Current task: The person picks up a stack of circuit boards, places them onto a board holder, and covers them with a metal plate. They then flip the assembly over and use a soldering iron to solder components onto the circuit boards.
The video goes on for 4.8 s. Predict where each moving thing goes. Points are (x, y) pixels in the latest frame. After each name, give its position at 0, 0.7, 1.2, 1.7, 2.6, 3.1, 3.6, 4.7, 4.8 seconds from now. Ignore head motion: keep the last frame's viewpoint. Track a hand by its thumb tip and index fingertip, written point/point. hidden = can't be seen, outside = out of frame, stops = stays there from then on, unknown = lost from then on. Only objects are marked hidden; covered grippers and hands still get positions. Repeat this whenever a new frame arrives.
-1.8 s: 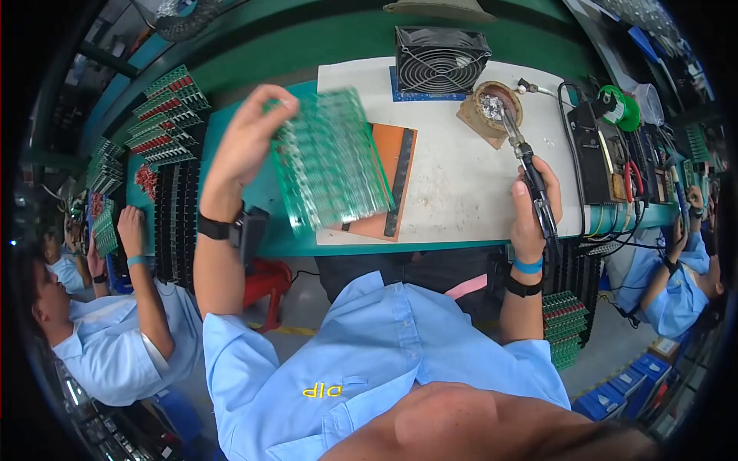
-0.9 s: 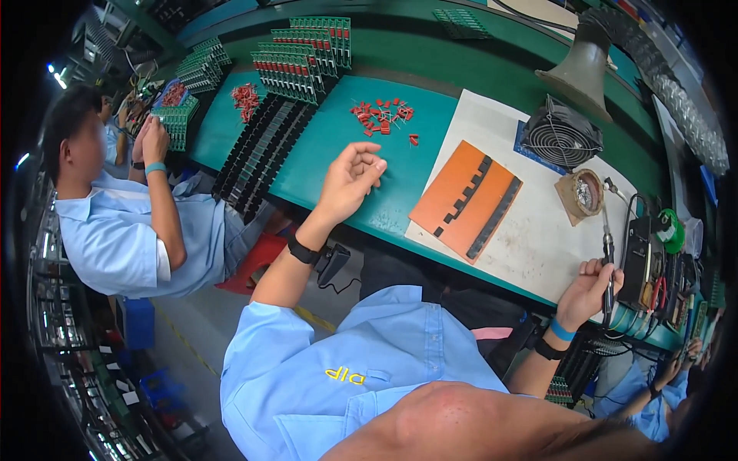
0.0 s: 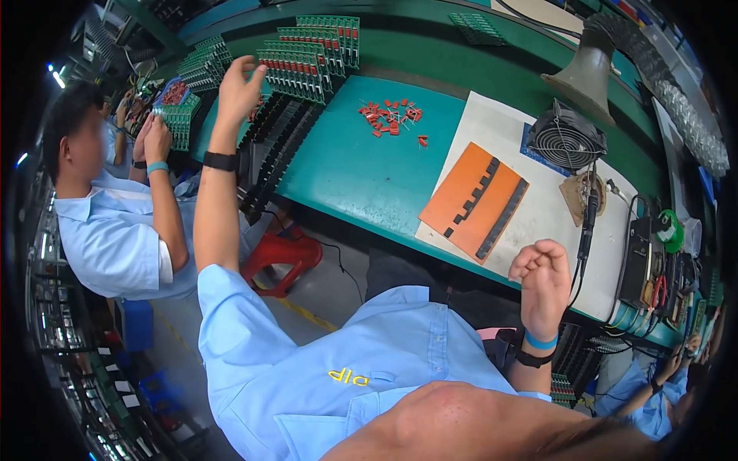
stack of green circuit boards: hidden hidden hidden (196, 115) (196, 124) (177, 119) (282, 147) (502, 343) (495, 344)
left hand: (262, 65)/(250, 56) (224, 81)/(196, 97) (203, 100)/(176, 118) (192, 125)/(186, 136) (181, 133)/(185, 132) (175, 133)/(174, 129) (238, 206)/(270, 187) (508, 329)/(514, 304) (499, 329)/(505, 306)
right hand: (549, 265)/(540, 240) (536, 268)/(554, 253) (537, 269)/(556, 253) (541, 272)/(558, 257) (539, 275)/(555, 260) (531, 272)/(548, 257) (533, 281)/(539, 227) (499, 365)/(526, 341) (490, 362)/(519, 341)

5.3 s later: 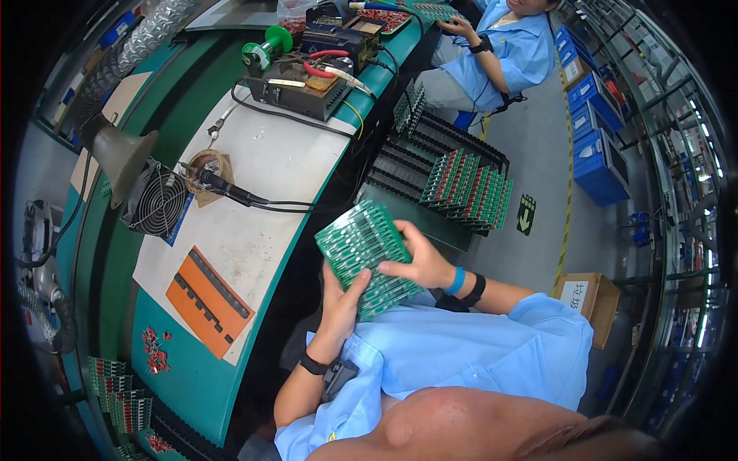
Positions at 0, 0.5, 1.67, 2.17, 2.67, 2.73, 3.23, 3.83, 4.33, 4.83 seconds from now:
stack of green circuit boards: (368, 258) (451, 123) (432, 117) (425, 116) (424, 118) (426, 118) (431, 120) (433, 120) (422, 125) (422, 125)
left hand: (363, 270)/(342, 246) (338, 288)/(337, 271) (321, 297)/(324, 287) (322, 298)/(324, 287) unknown
right hand: (382, 268)/(380, 226) (457, 119)/(472, 111) (440, 109)/(464, 100) (428, 96)/(453, 102) (429, 97)/(450, 102) (431, 98)/(449, 103) (443, 101)/(458, 104) (443, 100)/(464, 104) (443, 84)/(467, 85) (388, 177)/(390, 168)

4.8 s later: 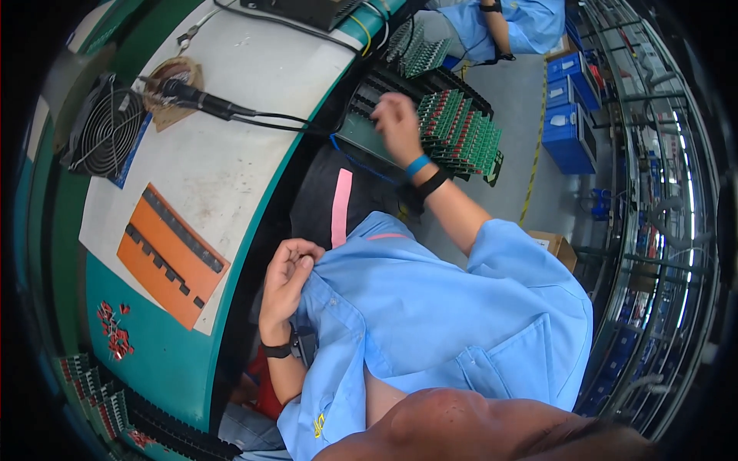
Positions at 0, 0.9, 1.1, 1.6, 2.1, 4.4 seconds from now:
orange and metal cover plate: (172, 256) (172, 256) (172, 256) (172, 256) (172, 256) (212, 221)
green circuit board panel with red capacitors: hidden (112, 427) (112, 427) (112, 427) (112, 427) (104, 295)
left hand: (310, 258)/(314, 248) outside outside outside outside (90, 319)/(89, 307)
right hand: (380, 107)/(382, 98) (211, 183)/(203, 178) (212, 185)/(204, 182) (208, 203)/(204, 199) (206, 200)/(202, 195) (264, 224)/(227, 225)

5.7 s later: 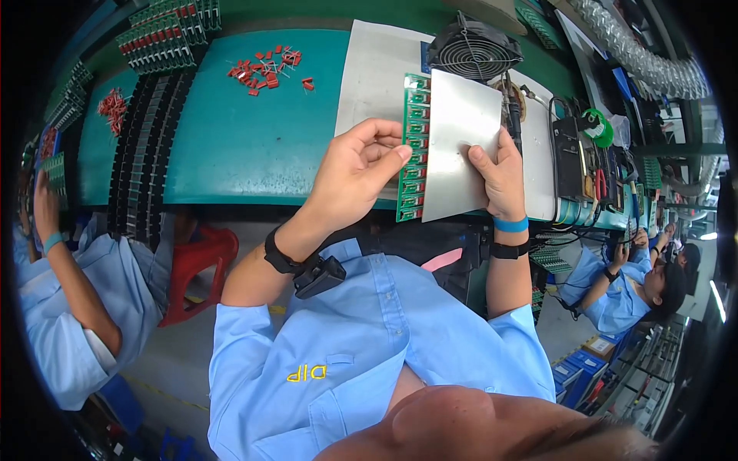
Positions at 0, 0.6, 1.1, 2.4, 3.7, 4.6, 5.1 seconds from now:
black soldering iron: (514, 118) (514, 118) (514, 118) (514, 118) (535, 177) (508, 186) (507, 185)
orange and metal cover plate: (461, 145) (471, 142) (478, 142) (413, 193) (406, 157) stops
green circuit board panel with red capacitors: (424, 148) (438, 143) (437, 131) (413, 167) (398, 134) stops
left hand: (406, 149)/(407, 135) (419, 150)/(418, 132) (436, 162)/(411, 136) (403, 159)/(411, 117) (433, 148)/(446, 120) (432, 149)/(449, 121) unknown
right hand: (468, 146)/(475, 117) (478, 147)/(485, 113) (476, 157)/(494, 128) (400, 243)/(410, 207) (534, 193)/(536, 171) (491, 201)/(503, 184) (491, 201)/(502, 183)

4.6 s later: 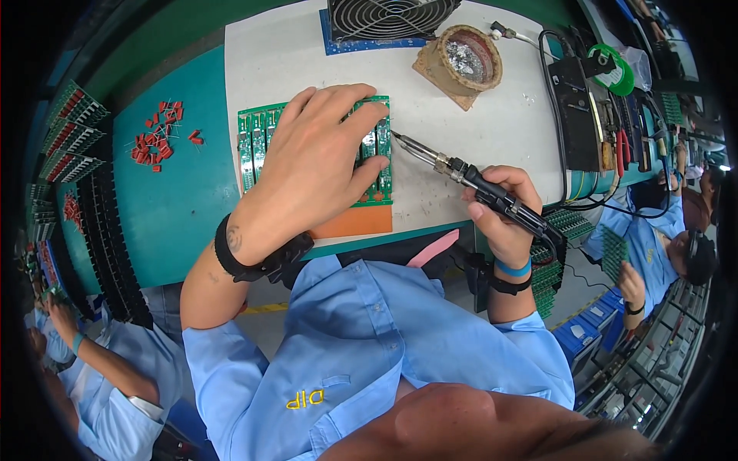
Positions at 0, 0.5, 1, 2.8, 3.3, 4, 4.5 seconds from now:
black soldering iron: (484, 189) (483, 188) (483, 189) (527, 149) (489, 214) (466, 204) (464, 203)
right hand: (467, 207)/(484, 175) (467, 205)/(482, 174) (468, 204)/(484, 173) (488, 165)/(512, 141) (476, 232)/(485, 199) (442, 217)/(456, 186) (441, 215)/(456, 183)

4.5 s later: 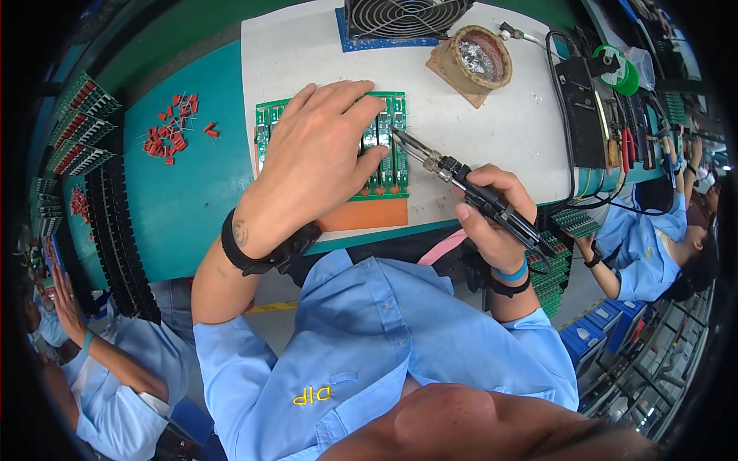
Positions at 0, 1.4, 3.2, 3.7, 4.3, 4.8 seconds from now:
black soldering iron: (479, 195) (464, 194) (449, 192) (459, 202) (444, 189) (442, 187)
left hand: (374, 145)/(375, 104) (364, 146)/(367, 105) (348, 146)/(348, 107) unknown
right hand: (455, 209)/(469, 178) (444, 209)/(456, 177) (432, 209)/(442, 176) (439, 218)/(451, 185) (423, 205)/(432, 171) (421, 206)/(429, 171)

